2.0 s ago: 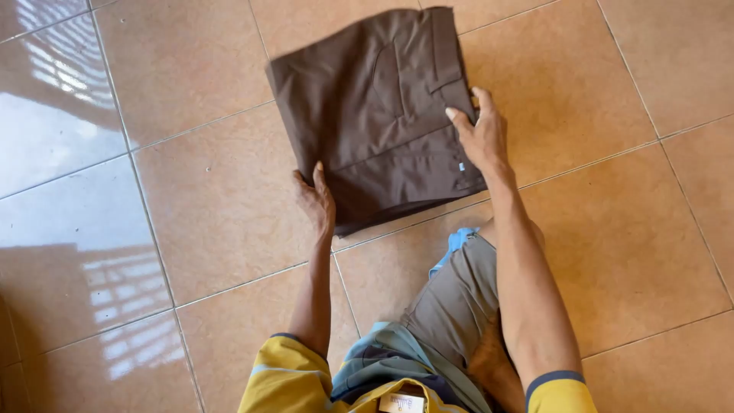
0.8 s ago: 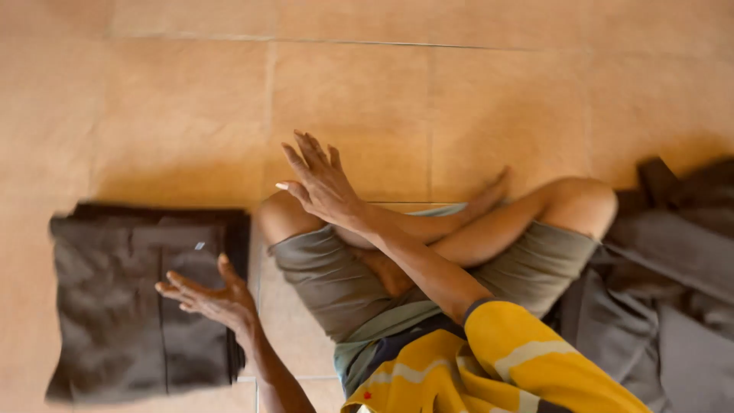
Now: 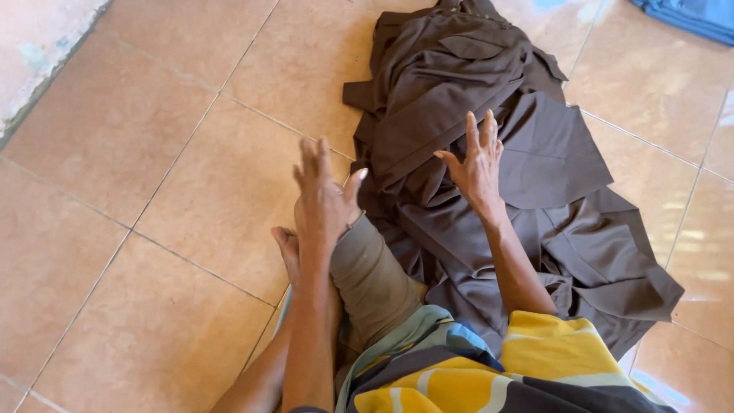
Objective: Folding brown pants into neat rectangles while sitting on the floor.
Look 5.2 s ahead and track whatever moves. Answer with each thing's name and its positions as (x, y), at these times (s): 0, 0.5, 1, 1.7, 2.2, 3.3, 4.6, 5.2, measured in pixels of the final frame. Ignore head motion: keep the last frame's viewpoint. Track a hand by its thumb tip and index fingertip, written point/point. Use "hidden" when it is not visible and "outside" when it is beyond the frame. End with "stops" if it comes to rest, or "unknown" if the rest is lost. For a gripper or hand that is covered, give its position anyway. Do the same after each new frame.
brown pants: (442, 98) (445, 102) (426, 138) (385, 179) (142, 307) (179, 358) (187, 373) (194, 341)
left hand: (367, 172)/(321, 137) (412, 187)/(401, 165) (396, 174)/(370, 177) (378, 230)/(380, 218) (134, 388)/(110, 389) (213, 371)/(188, 372) (216, 412)/outside (226, 364)/(229, 370)
right hand: (436, 155)/(470, 115) (457, 154)/(462, 122) (418, 220)/(421, 209) (384, 229)/(393, 207) (172, 323)/(173, 306) (240, 403)/(228, 406) (240, 304)/(218, 306) (231, 309)/(244, 271)

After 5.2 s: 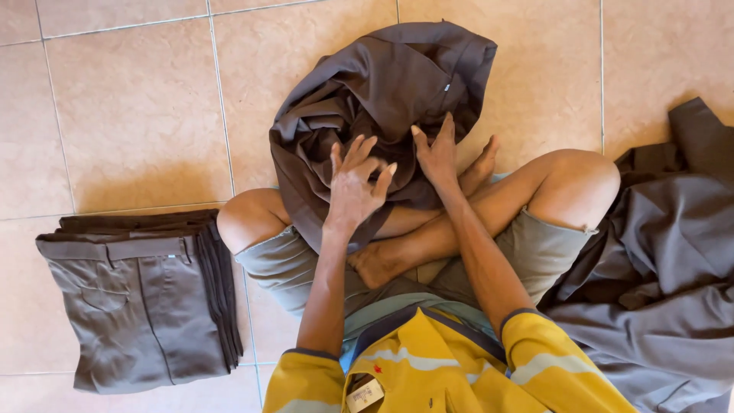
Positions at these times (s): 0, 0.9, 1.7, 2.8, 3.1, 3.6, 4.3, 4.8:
brown pants: (373, 115) (362, 130) (365, 135) (361, 140) (358, 143) (350, 141) stops
left hand: (395, 168)/(385, 171) (422, 158)/(397, 97) (363, 171)/(379, 135) (397, 179)/(395, 150) (298, 116)/(309, 122) (263, 120)/(279, 130) (277, 121)/(294, 132) (291, 117)/(282, 107)
right hand: (414, 128)/(449, 115) (415, 148)/(421, 138) (413, 186)/(400, 163) (423, 175)/(394, 163) (427, 141)/(426, 118) (413, 171)/(412, 162) (368, 253)/(364, 251) (384, 158)/(386, 160)

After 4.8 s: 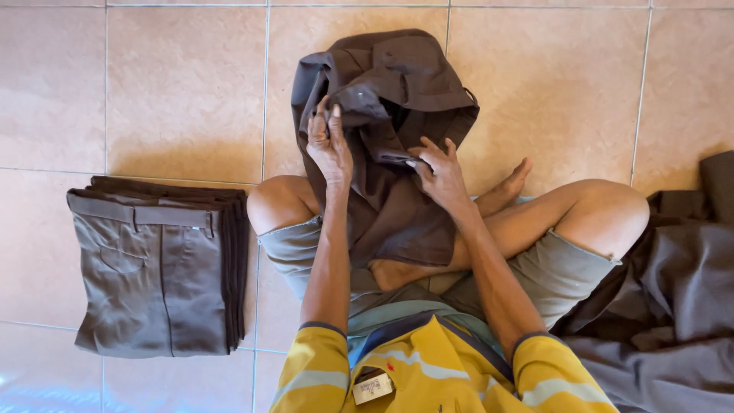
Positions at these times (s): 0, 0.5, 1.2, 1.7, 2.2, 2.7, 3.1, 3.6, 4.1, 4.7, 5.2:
brown pants: (382, 138) (399, 163) (398, 101) (383, 108) (436, 105) (462, 99) (453, 92) (449, 91) (449, 90) (426, 86) (457, 87)
left hand: (335, 110)/(328, 98) (412, 120)/(422, 122) (335, 41)/(327, 28) (248, 117)/(240, 123) (254, 114)/(249, 120) (244, 125)/(243, 127) (241, 125)/(243, 130) (240, 127)/(233, 131) (242, 126)/(234, 131) (236, 127)/(241, 132) (244, 127)/(239, 132)
right hand: (415, 163)/(417, 165) (447, 136)/(449, 123) (424, 188)/(406, 170) (422, 180)/(424, 143) (508, 126)/(517, 119) (508, 112)/(506, 110) (517, 97)/(511, 79) (493, 111)/(497, 97) (462, 106)/(461, 101) (484, 36)/(475, 22) (510, 104)/(514, 99)

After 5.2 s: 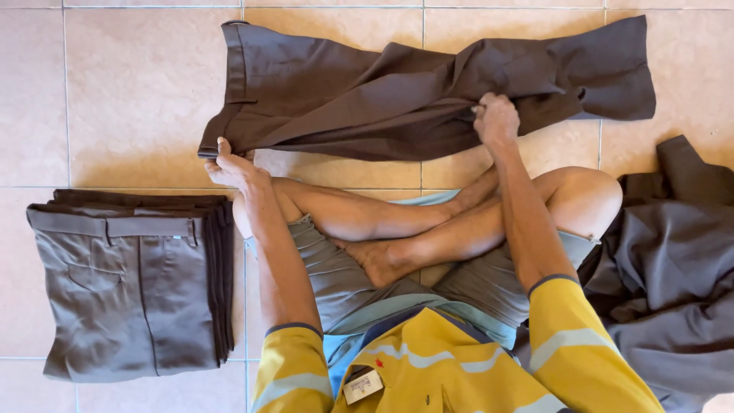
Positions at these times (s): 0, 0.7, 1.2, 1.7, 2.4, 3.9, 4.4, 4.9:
brown pants: (430, 96) (427, 100) (429, 100) (429, 101) (426, 98) (420, 101) (419, 118) (361, 103)
left hand: (217, 140)/(211, 146) (213, 141)/(207, 148) (213, 142)/(209, 148) (212, 142)/(208, 151) (209, 143)/(205, 150) (210, 147)/(205, 154) (429, 152)/(407, 103) (291, 100)/(302, 78)
right hand: (478, 112)/(482, 107) (434, 161)/(435, 159) (416, 158)/(411, 142) (415, 155)/(417, 149) (441, 109)/(434, 82) (464, 141)/(468, 140) (433, 127)/(433, 124) (414, 127)/(417, 118)

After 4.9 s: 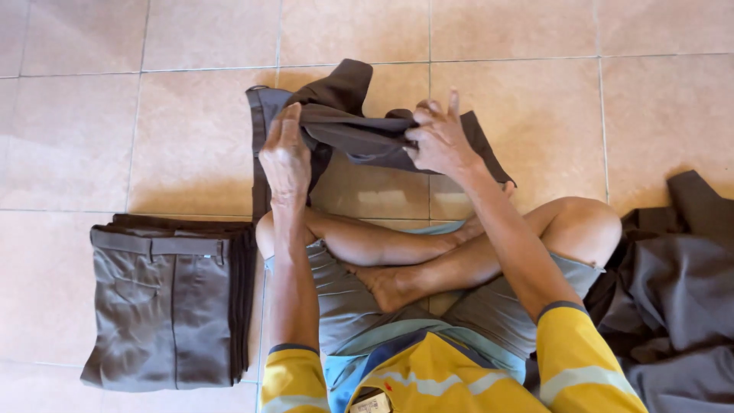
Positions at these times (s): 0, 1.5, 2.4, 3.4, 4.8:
brown pants: (356, 126) (373, 141) (367, 138) (363, 138) (369, 138)
left hand: (291, 124)/(300, 105) (290, 198)/(291, 186) (336, 138)/(318, 130) (355, 149)/(320, 128) (410, 206)/(415, 189)
right hand: (407, 148)/(410, 139) (477, 175)/(474, 158) (502, 147)/(513, 146) (504, 148)/(511, 147) (515, 134)/(537, 126)

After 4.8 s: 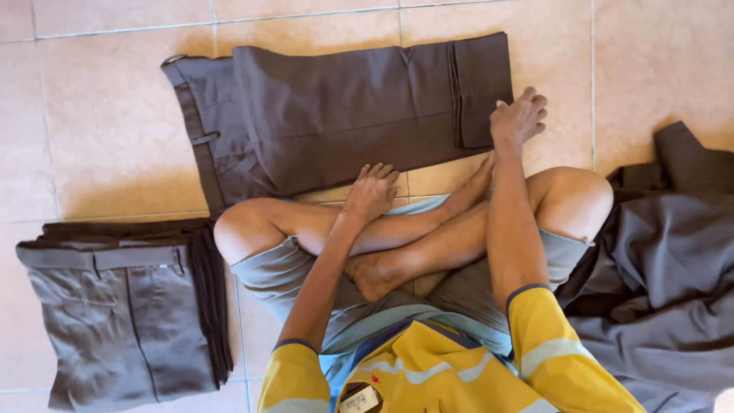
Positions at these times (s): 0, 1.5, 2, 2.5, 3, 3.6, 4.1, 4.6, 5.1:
brown pants: (344, 117) (366, 118) (363, 115) (350, 111) (334, 111) (343, 115) (363, 119) (368, 121) (335, 118)
left hand: (394, 190)/(398, 171) (426, 175)/(423, 168) (388, 163)/(363, 135) (390, 139)/(379, 131) (356, 150)/(347, 147) (367, 150)/(358, 147) (384, 171)/(385, 149) (413, 164)/(418, 161) (386, 162)/(395, 160)
right hand: (501, 104)/(524, 95) (507, 104)/(532, 90) (424, 140)/(451, 115) (404, 136)/(427, 113) (493, 107)/(504, 102) (495, 113)/(504, 116) (522, 99)/(530, 100) (465, 66)/(472, 63) (412, 129)/(426, 135)

